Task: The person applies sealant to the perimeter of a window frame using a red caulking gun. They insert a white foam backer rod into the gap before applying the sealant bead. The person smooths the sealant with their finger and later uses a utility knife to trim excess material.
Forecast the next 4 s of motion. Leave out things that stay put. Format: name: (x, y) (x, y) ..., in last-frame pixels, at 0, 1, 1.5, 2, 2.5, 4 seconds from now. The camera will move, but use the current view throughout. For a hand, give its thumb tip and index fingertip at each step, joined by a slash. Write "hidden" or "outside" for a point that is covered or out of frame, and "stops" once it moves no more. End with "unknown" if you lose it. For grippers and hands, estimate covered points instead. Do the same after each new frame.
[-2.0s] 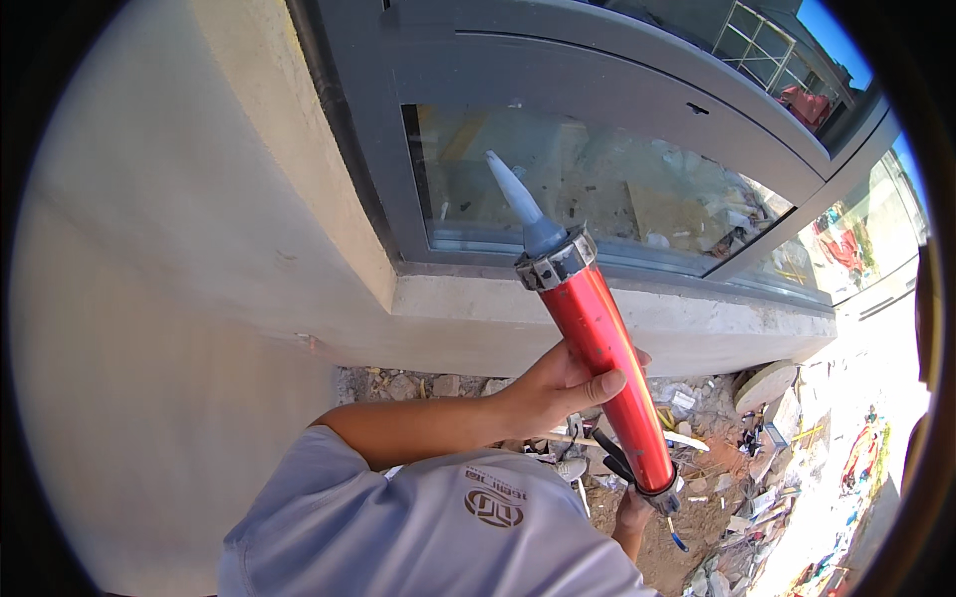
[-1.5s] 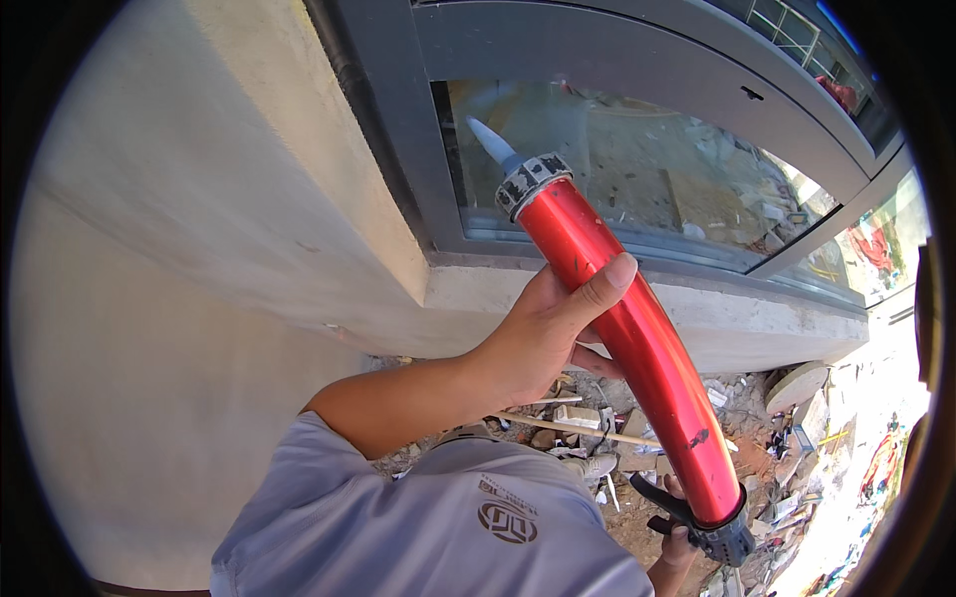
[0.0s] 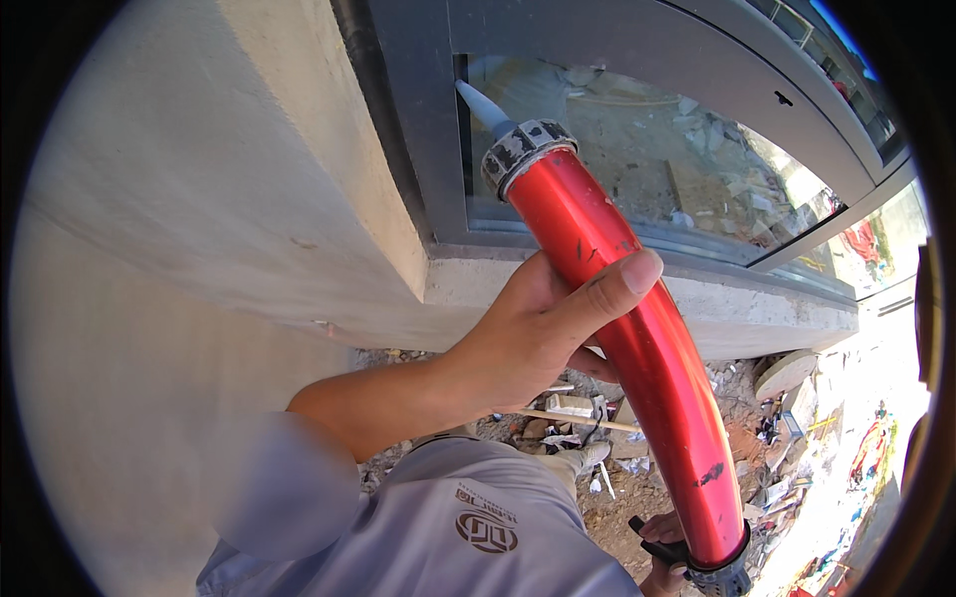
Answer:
red caulking gun: (642, 331) (584, 381) (594, 388) (567, 395) (636, 399) (794, 406)
left hand: (641, 251)/(639, 269) (556, 310)/(564, 331) (552, 314)/(572, 329) (496, 299)/(545, 295) (574, 298)/(627, 306) (780, 324)/(790, 344)
right hand: (676, 543)/(670, 510) (631, 529)/(623, 512) (647, 539)/(650, 522) outside/(720, 586) outside (779, 568)/(813, 528)

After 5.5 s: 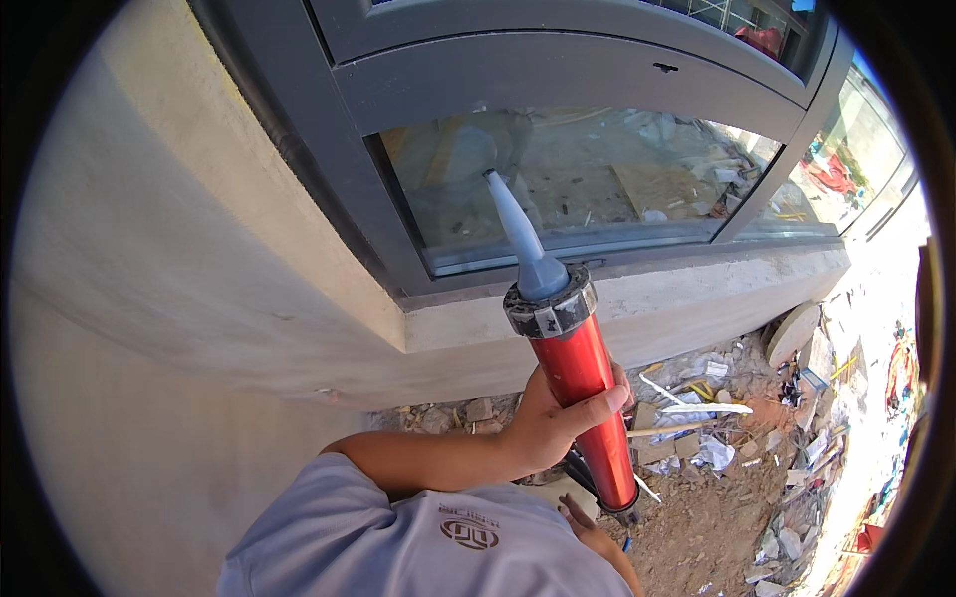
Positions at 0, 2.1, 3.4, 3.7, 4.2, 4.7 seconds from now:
red caulking gun: (587, 400) (501, 369) (485, 370) (496, 372) (585, 355) (692, 338)
left hand: (620, 399)/(614, 359) (485, 321)/(502, 302) unknown
right hand: (566, 520)/(565, 506) (611, 491)/(613, 477) (569, 497)/(594, 481) (573, 497)/(599, 483) (631, 491)/(654, 479) (710, 476)/(722, 467)

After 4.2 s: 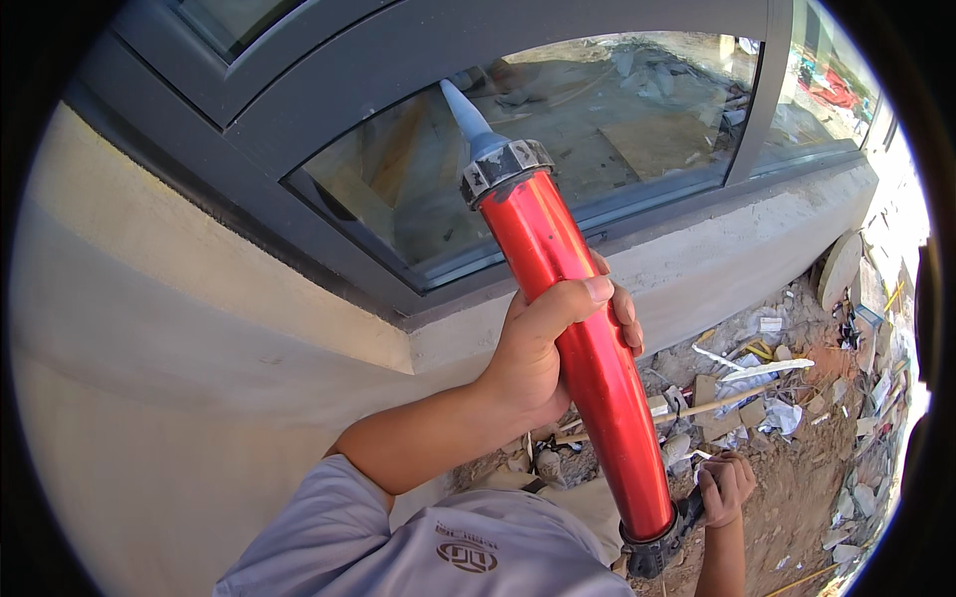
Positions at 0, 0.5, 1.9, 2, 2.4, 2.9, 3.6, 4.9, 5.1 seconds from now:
red caulking gun: (592, 346) (719, 302) (845, 287) (846, 292) (877, 288) (899, 292) (867, 316) (795, 347) (803, 354)
left hand: (594, 287)/(605, 263) (759, 227)/(744, 223) (858, 159)/(845, 183) (859, 157)/(844, 182) (873, 169)/(855, 175) (873, 137)/(864, 166) (852, 179)/(846, 203) (786, 252)/(782, 269) (792, 254)/(792, 278)
right hand: (677, 488)/(704, 471) (768, 457)/(780, 445) (817, 485)/(831, 451) (828, 477)/(831, 457) (832, 507)/(825, 488) (849, 549)/(844, 518) (799, 565)/(811, 538) (776, 578)/(769, 529) (774, 589)/(779, 536)

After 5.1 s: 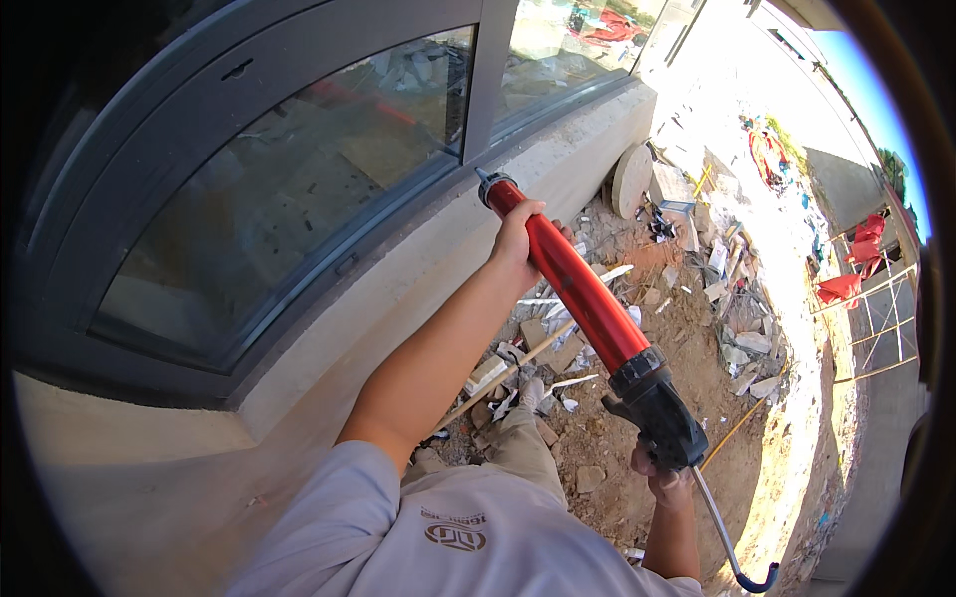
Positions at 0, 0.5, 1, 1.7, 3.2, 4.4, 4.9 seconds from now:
red caulking gun: (578, 287) (623, 326) (622, 324) (682, 275) (755, 239) (682, 216) (682, 242)
left hand: (541, 203)/(551, 222) (556, 282)/(582, 300) (572, 317)/(585, 304) (677, 234)/(655, 237) (737, 211)/(736, 224) (642, 234)/(652, 230) (643, 249)/(634, 252)
right hand: (666, 480)/(647, 434) (715, 424)/(705, 406) unknown

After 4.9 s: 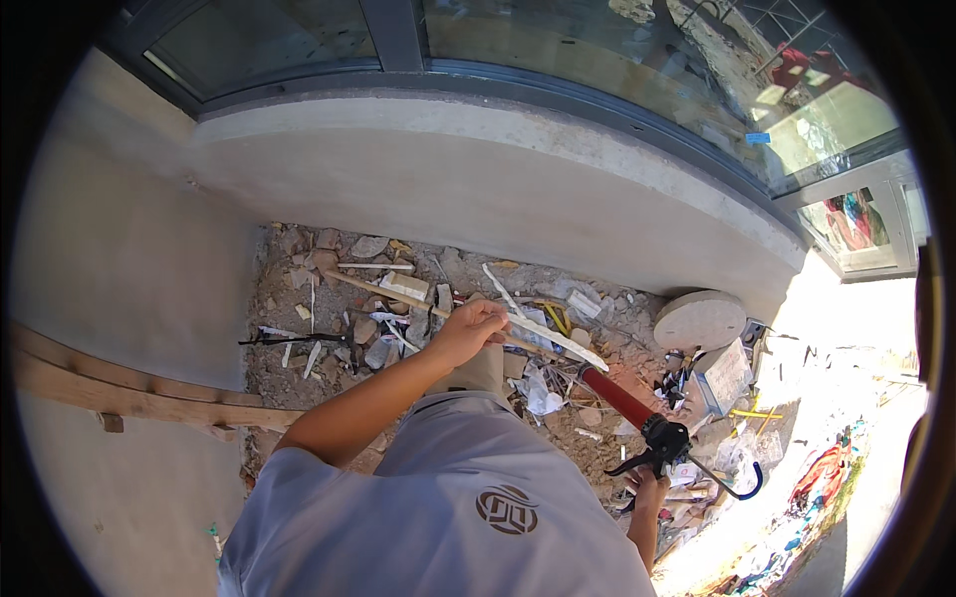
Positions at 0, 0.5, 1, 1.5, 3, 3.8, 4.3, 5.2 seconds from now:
red caulking gun: (617, 398) (602, 408) (589, 417) (577, 424) (569, 412) (579, 415) (602, 396) (622, 357)
left hand: (506, 315)/(507, 313) (510, 164)/(500, 121) (452, 115)/(454, 84) (435, 116)/(436, 85) (505, 136)/(513, 112) (574, 227)/(569, 213) (577, 355)/(560, 360) (584, 271)/(595, 272)
right hand: (643, 470)/(644, 464) (583, 515)/(588, 520) (563, 518)/(567, 527) (592, 476)/(600, 476) (585, 452)/(590, 454) (583, 463)/(583, 477) (631, 522)/(610, 515) (647, 496)/(653, 479)

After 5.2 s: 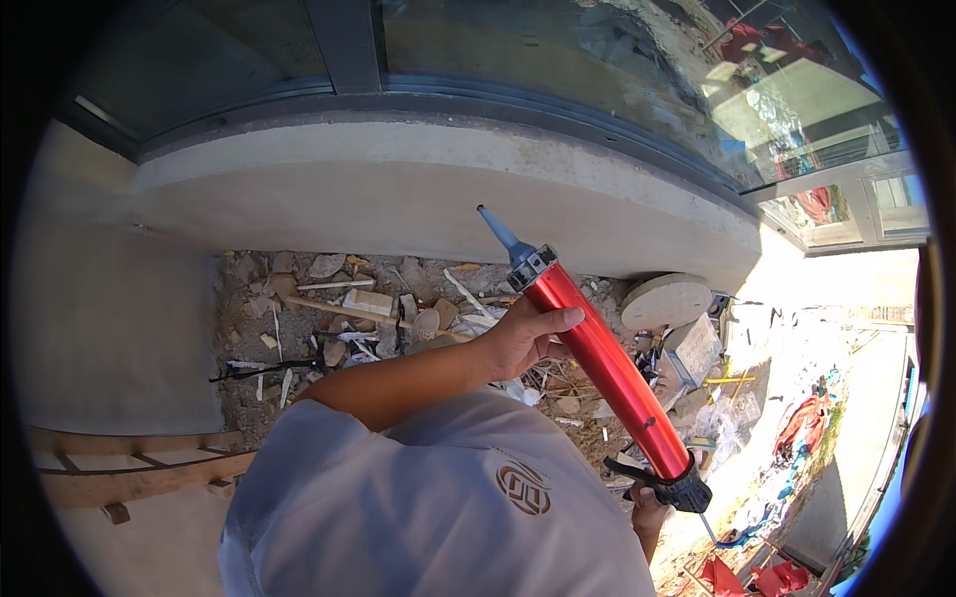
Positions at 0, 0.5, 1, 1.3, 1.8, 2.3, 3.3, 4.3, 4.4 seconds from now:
red caulking gun: (609, 373) (629, 304) hidden hidden hidden hidden hidden hidden outside
left hand: (575, 309)/(581, 302) (534, 190)/(563, 195) unknown
right hand: (644, 489)/(646, 471) (699, 459)/(690, 432) (844, 461)/(841, 408) unknown

